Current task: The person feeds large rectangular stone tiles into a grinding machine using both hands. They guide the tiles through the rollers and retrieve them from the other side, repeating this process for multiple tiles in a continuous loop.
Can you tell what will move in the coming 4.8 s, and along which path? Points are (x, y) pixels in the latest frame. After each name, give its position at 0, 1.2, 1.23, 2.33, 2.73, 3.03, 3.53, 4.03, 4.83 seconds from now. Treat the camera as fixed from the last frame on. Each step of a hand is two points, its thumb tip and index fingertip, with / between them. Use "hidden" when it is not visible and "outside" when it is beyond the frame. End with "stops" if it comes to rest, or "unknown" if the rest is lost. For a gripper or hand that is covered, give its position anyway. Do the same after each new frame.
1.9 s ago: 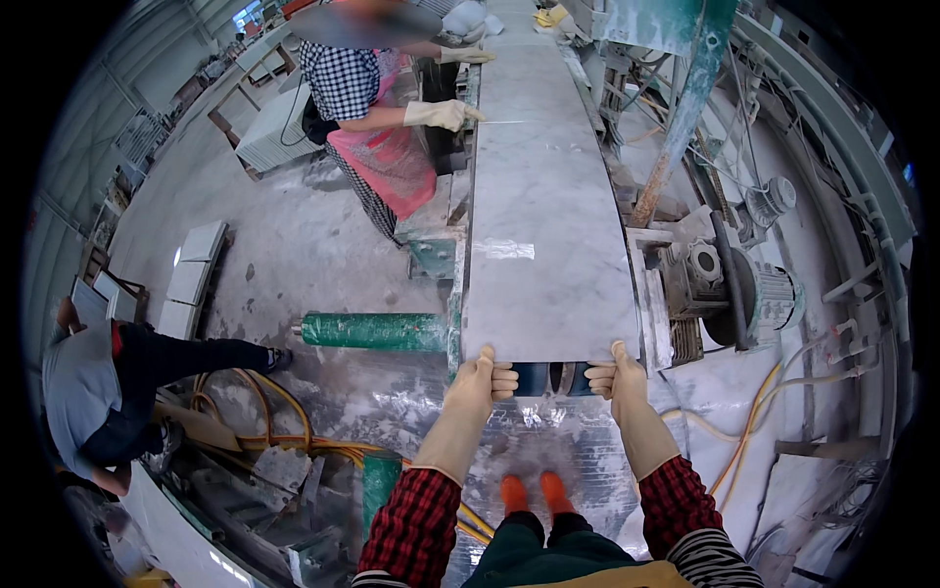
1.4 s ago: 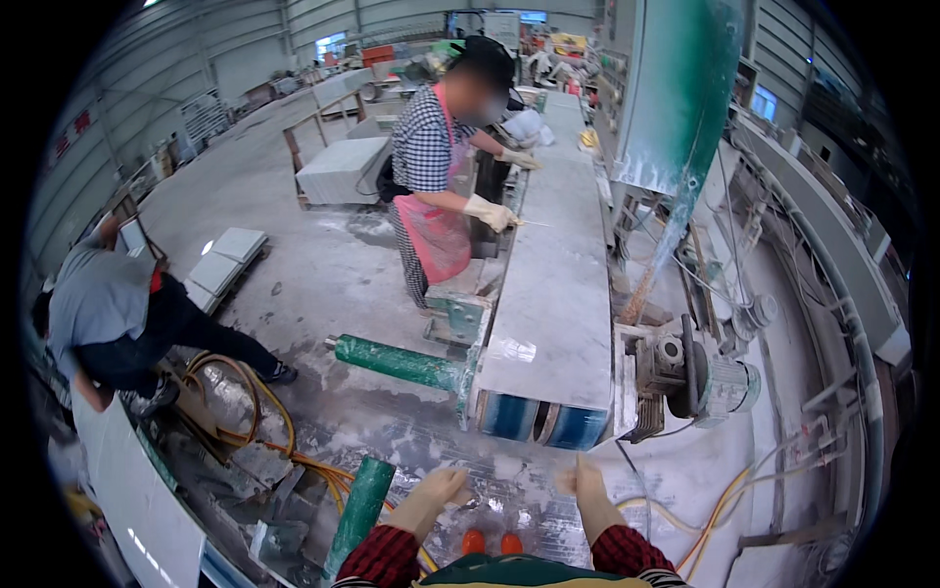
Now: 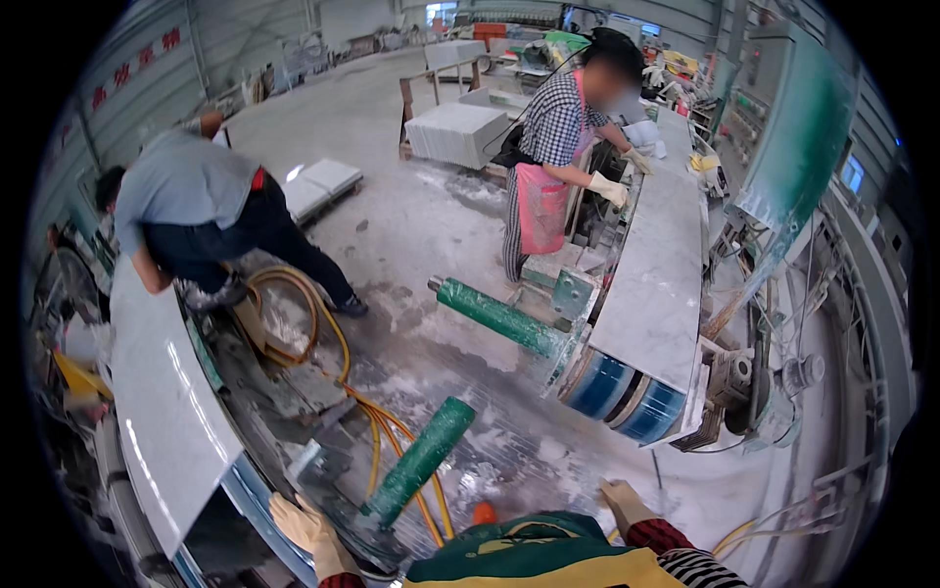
left hand: (300, 497)/(276, 495) (317, 482)/(304, 474) (318, 481)/(304, 472) (295, 523)/(274, 522) (295, 533)/(274, 530) (312, 557)/(289, 558) (342, 555)/(314, 557) (351, 558)/(317, 551) (367, 569)/(337, 551)
right hand: (600, 480)/(600, 494) (607, 320)/(606, 314) (616, 323)/(615, 318) (633, 390)/(639, 367) (578, 380)/(577, 354) (575, 376)/(574, 350) (582, 367)/(580, 342) (578, 378)/(581, 365) (528, 490)/(532, 479)

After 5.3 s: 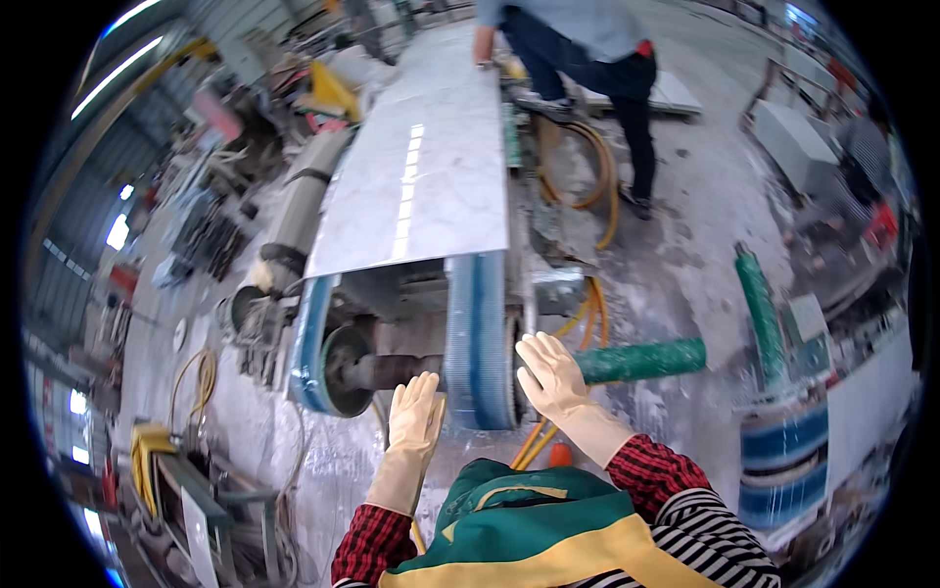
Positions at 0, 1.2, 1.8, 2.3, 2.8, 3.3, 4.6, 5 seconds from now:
white marble tile: (414, 223) (414, 223) (414, 223) (404, 225) (380, 190) (362, 193) (379, 227) (380, 255)
left hand: (440, 404)/(432, 378) (348, 327)/(339, 302) (343, 321)/(334, 304) (343, 320)/(341, 310) (345, 324)/(343, 313) (343, 327)/(340, 316) (339, 336)/(339, 325) (324, 341)/(324, 333)
right hand: (522, 369)/(524, 352) (492, 327)/(494, 300) (406, 280)/(394, 244) (439, 256)/(427, 230) (440, 213)/(419, 201) (415, 218)/(400, 201) (418, 253)/(408, 239) (406, 275)/(406, 257)

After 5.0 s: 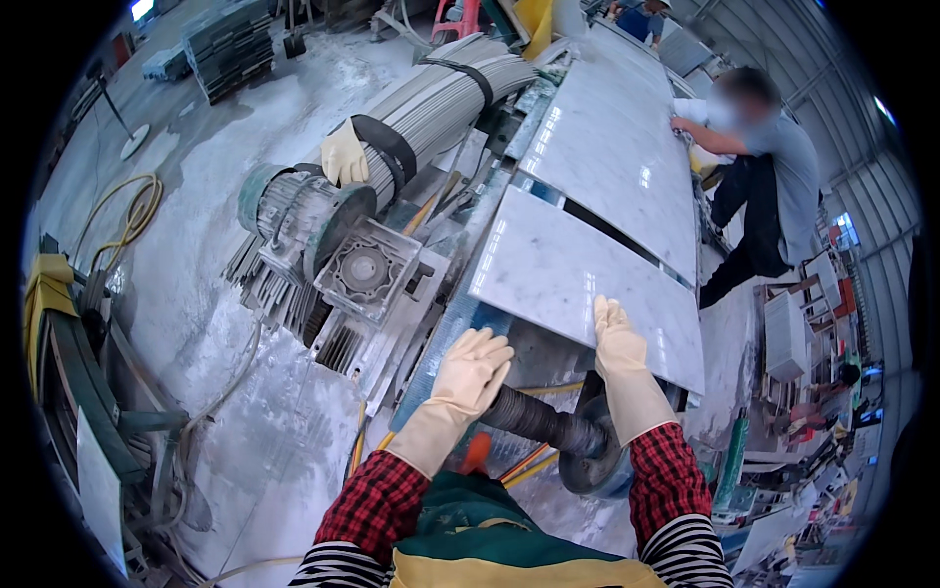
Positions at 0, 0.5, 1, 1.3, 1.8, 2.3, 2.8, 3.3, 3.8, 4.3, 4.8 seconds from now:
white marble tile: (590, 287) (598, 382) (619, 386) (547, 343) (556, 345) (608, 387) (620, 403) (590, 405) (573, 401) (559, 406) (600, 436)
left hand: (507, 369)/(509, 357) (515, 406)/(548, 374) (471, 350)/(484, 320) (477, 325)/(477, 297) (482, 338)/(508, 310) (510, 341)/(492, 321) (460, 343)/(481, 319) (444, 374)/(452, 346) (443, 409)/(476, 388) (538, 302)/(523, 287) (556, 363)/(514, 353)
right hand: (600, 325)/(599, 301) (534, 405)/(544, 372) (642, 479)/(656, 456) (686, 480)/(686, 480) (679, 461)/(690, 457) (668, 398)/(669, 387) (680, 456)/(691, 449) (614, 515)/(615, 498) (575, 488)/(555, 483) (567, 479)/(547, 468) (586, 495)/(570, 483)

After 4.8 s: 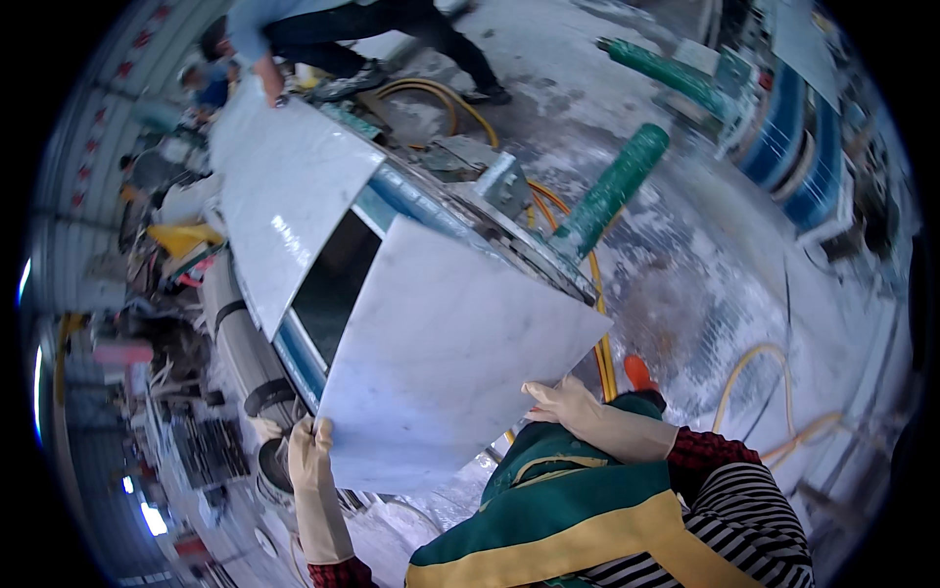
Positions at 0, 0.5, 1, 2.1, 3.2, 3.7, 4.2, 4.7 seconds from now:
white marble tile: (448, 357) (518, 395) (610, 384) (661, 352) (785, 183) (782, 179) stops
left hand: (326, 418)/(325, 433) (452, 484)/(454, 488) (517, 472)/(514, 480) (550, 437)/(540, 451) (735, 147)/(724, 161) (745, 129)/(741, 148) (719, 197)/(715, 214) (709, 208)/(702, 222)
right hand: (524, 386)/(525, 378) (600, 356)/(590, 342) (684, 336)/(670, 335) (730, 324)/(721, 313) (825, 222)/(813, 228) (820, 214)/(805, 229) (827, 210)/(812, 217) (786, 296)/(771, 305)

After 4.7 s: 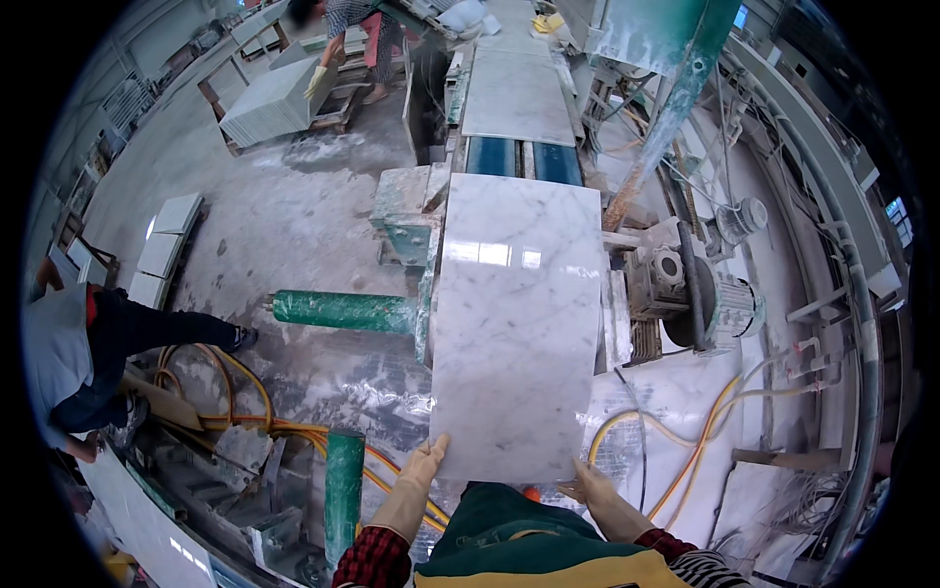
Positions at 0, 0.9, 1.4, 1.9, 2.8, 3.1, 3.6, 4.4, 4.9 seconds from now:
white marble tile: (517, 320) (516, 302) (514, 296) (498, 314) (543, 356) (547, 363) (572, 399) (606, 442) (617, 448)
left hand: (445, 436)/(450, 442) (447, 420)/(440, 422) (414, 424)/(439, 404) (379, 390)/(403, 376) (389, 385)/(413, 376) (385, 390)/(408, 382) (385, 405)/(405, 406) (426, 396)/(441, 402) (450, 393)/(456, 400)
right hand: (577, 457)/(568, 461) (600, 284)/(625, 260) (606, 214)/(598, 229) (670, 264)/(648, 265) (705, 351)/(679, 330) (700, 353)/(673, 326) (718, 403)/(690, 366) (734, 480)/(721, 443) (727, 495)/(716, 458)

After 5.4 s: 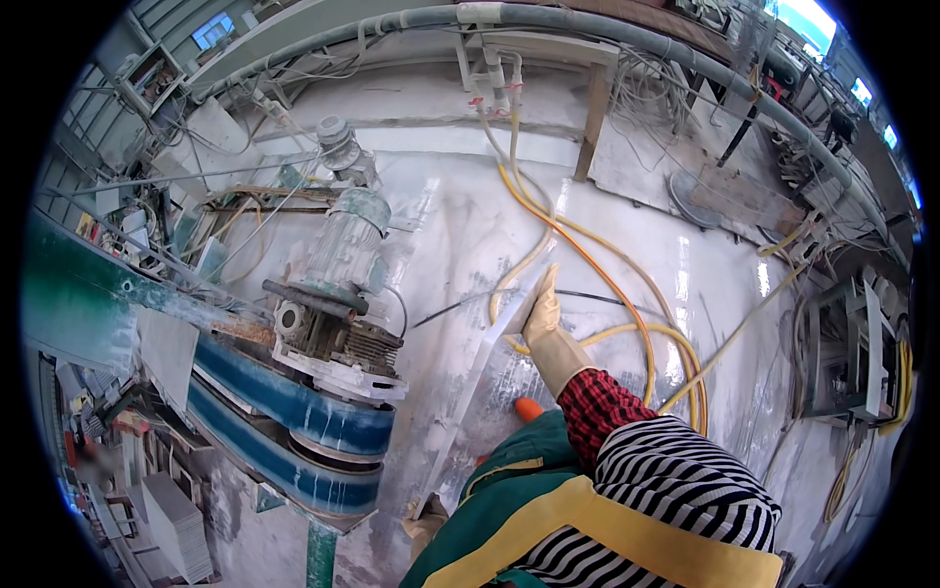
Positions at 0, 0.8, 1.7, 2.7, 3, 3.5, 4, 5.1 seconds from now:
white marble tile: (470, 385) (457, 376) (359, 446) (337, 452) (339, 448) (345, 452) (338, 468) (271, 433)
left hand: (406, 510)/(412, 498) (411, 519)/(419, 504) (452, 546)/(447, 518) (455, 531)/(448, 504) (446, 525)/(443, 498) (455, 542)/(466, 515) (455, 550)/(464, 531) (366, 515)/(385, 509)
right hand: (559, 263)/(522, 266) (525, 263)/(488, 273) (325, 327)/(339, 335) (259, 372)/(283, 364) (261, 366)/(283, 358) (388, 404)/(371, 373) (475, 445)/(488, 444) (379, 403)/(397, 410)

